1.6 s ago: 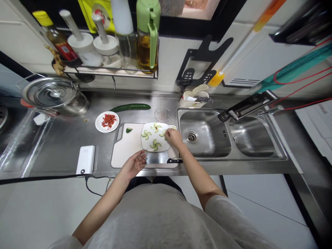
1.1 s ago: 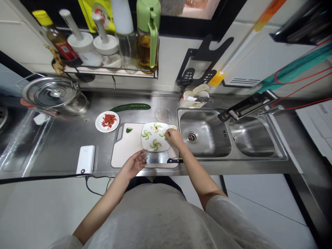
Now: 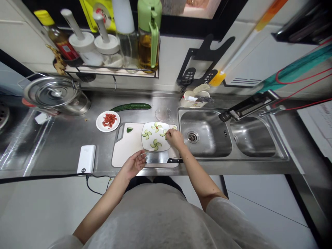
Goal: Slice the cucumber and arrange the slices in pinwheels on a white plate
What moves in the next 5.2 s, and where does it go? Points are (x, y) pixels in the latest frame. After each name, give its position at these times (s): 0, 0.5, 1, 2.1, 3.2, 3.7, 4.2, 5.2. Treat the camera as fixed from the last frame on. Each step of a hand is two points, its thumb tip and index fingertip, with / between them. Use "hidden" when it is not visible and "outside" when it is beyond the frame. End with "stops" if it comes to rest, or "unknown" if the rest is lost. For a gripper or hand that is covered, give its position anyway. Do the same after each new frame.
left hand: (142, 151)/(143, 151) (149, 150)/(150, 149) (158, 141)/(166, 134) (160, 139)/(166, 133) (107, 127)/(106, 126) (106, 125)/(106, 122) (102, 125)/(104, 123) (103, 121)/(99, 124)
right hand: (168, 134)/(167, 135) (168, 134)/(166, 134) (167, 134)/(167, 134) (168, 134)/(167, 134) (175, 134)/(174, 134) (179, 137)/(178, 136) stops

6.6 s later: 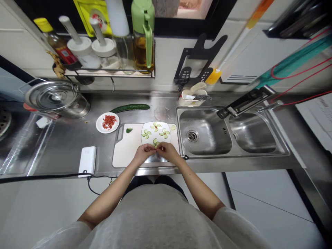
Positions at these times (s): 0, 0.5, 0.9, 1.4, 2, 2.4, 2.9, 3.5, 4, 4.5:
small red chili piece: (156, 148) (156, 142) (167, 138) (162, 142) (157, 143) stops
left hand: (157, 150)/(154, 149) (150, 146)/(152, 144) (148, 148)/(147, 147) (154, 147)/(151, 148) (153, 145)/(151, 145) (154, 143)/(154, 143) (154, 143)/(154, 143) (135, 141)/(135, 139) (97, 129)/(96, 127) (100, 127)/(101, 126)
right hand: (158, 149)/(157, 150) (158, 142)/(158, 144) (170, 137)/(169, 138) (164, 142)/(163, 143) (157, 143)/(158, 145) (157, 143)/(157, 144) (158, 142)/(158, 144) (175, 136)/(173, 136) (180, 136)/(179, 136) (185, 137)/(183, 136)

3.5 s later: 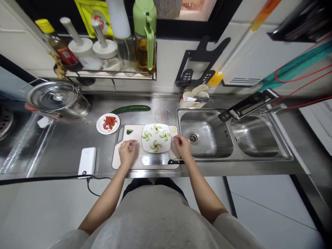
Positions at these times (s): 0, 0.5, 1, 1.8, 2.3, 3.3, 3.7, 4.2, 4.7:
small red chili piece: hidden hidden hidden (103, 124) (142, 136) (143, 137) (145, 135) stops
left hand: (135, 143)/(135, 141) (98, 130)/(97, 128) (100, 128)/(102, 127) (101, 124)/(101, 124) (138, 137)/(140, 137) (142, 138)/(143, 138) (144, 136)/(145, 134) stops
right hand: (176, 139)/(174, 138) (181, 139)/(180, 139) (186, 140)/(184, 139) (185, 142)/(183, 141) (169, 143)/(167, 141) (152, 136)/(152, 138) (149, 133)/(150, 135) stops

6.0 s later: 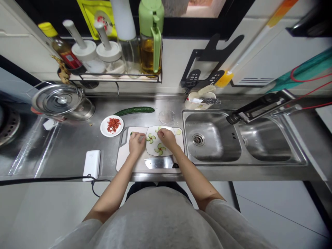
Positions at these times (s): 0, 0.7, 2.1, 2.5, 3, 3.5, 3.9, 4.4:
white square plate with cucumber pinwheels: (160, 141) (160, 141) (160, 141) (160, 141) (161, 141) (160, 142) (160, 143) (164, 150)
left hand: (145, 136)/(145, 135) (141, 159)/(141, 158) (141, 165)/(141, 164) (141, 156)/(140, 151) (149, 150)/(148, 145) (149, 150)/(148, 146) (147, 154)/(145, 148) (150, 161)/(149, 154)
right hand: (160, 132)/(159, 134) (213, 155)/(212, 155) (211, 159)/(213, 157) (184, 148)/(184, 145) (176, 145)/(175, 141) (177, 147)/(175, 143) (177, 145)/(176, 143) (182, 147)/(179, 147)

